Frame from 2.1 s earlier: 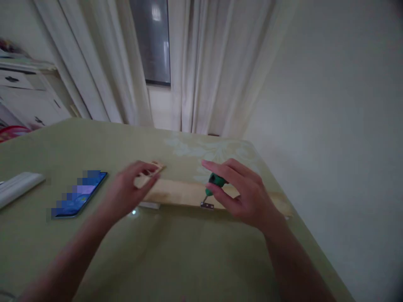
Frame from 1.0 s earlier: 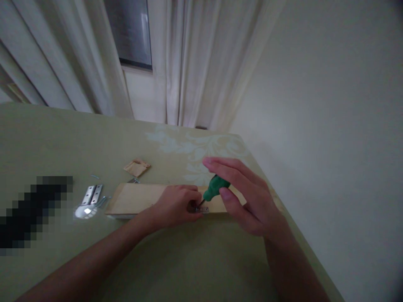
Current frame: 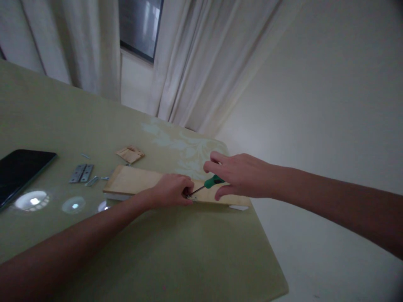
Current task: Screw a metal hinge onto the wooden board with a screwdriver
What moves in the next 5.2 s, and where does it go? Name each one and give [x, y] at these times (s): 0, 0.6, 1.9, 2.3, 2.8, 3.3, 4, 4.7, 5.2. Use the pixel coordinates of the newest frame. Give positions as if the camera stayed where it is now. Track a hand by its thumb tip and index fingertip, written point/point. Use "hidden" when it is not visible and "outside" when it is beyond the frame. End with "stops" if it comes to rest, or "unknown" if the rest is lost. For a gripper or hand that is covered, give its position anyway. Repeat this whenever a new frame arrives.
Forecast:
green-handled screwdriver: [209, 183] [208, 187] [200, 186] [202, 184] [201, 185] [203, 183] [203, 181] [203, 184] [201, 189]
right hand: [211, 189]/[214, 177] [213, 189]/[207, 182] [203, 182]/[204, 181] [205, 183]/[203, 176] [204, 180]/[204, 177] [209, 179]/[197, 174] [211, 181]/[205, 173] [205, 184]/[201, 175] [196, 187]/[193, 173]

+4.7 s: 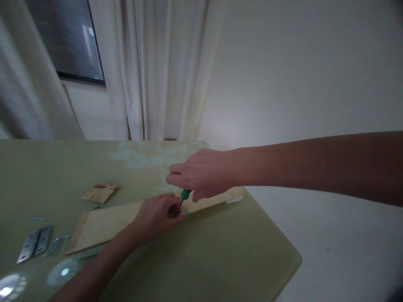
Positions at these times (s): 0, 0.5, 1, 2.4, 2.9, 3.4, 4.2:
green-handled screwdriver: [184, 195] [183, 202] [190, 181] [186, 191] [191, 188] [188, 188] [189, 194]
right hand: [186, 194]/[180, 186] [177, 202]/[170, 188] [180, 178]/[176, 169] [178, 200]/[157, 189] [175, 183]/[169, 181] [179, 199]/[157, 178] [184, 201]/[161, 184]

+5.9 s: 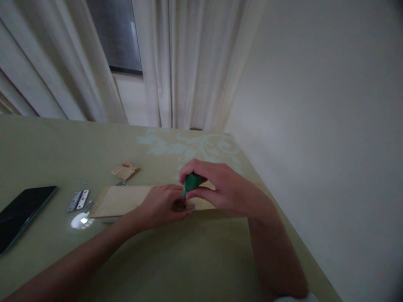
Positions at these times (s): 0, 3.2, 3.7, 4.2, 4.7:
green-handled screwdriver: [190, 185] [212, 178] [216, 178] [215, 175] [213, 181]
right hand: [186, 200]/[178, 190] [202, 180]/[200, 166] [208, 185]/[202, 170] [207, 181]/[203, 167] [203, 189]/[203, 175]

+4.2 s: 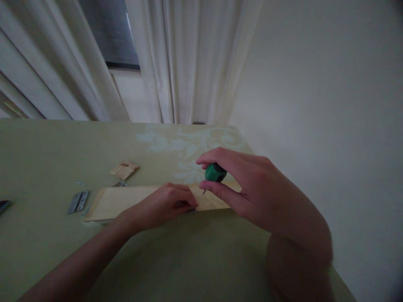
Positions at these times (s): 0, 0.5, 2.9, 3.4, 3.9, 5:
green-handled screwdriver: [213, 175] [210, 183] [203, 192] [204, 188] [199, 184] [197, 194]
left hand: [192, 205]/[193, 214] [190, 209]/[192, 203] unknown
right hand: [203, 182]/[198, 167] [198, 193]/[198, 177] [188, 185]/[183, 177] [194, 185]/[176, 160] [192, 183]/[169, 146] [200, 192]/[160, 179]

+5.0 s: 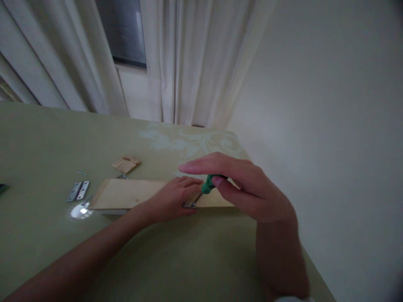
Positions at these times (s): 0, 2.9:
green-handled screwdriver: [208, 185] [222, 177]
left hand: [194, 210]/[204, 194] [219, 142]/[223, 159]
right hand: [210, 185]/[178, 170] [254, 138]/[217, 109]

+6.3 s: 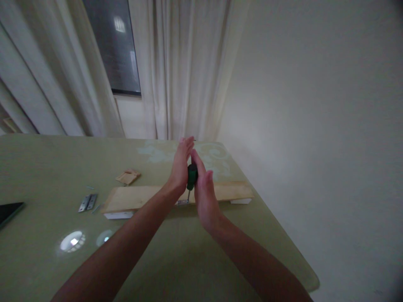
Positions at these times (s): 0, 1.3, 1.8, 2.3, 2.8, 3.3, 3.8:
green-handled screwdriver: [191, 179] hidden [202, 170] hidden hidden hidden hidden
left hand: [183, 138]/[198, 140] [202, 150]/[215, 151] [194, 149]/[207, 150] [195, 143]/[208, 144] [191, 142]/[206, 144] [192, 145]/[203, 149] [194, 152]/[207, 158]

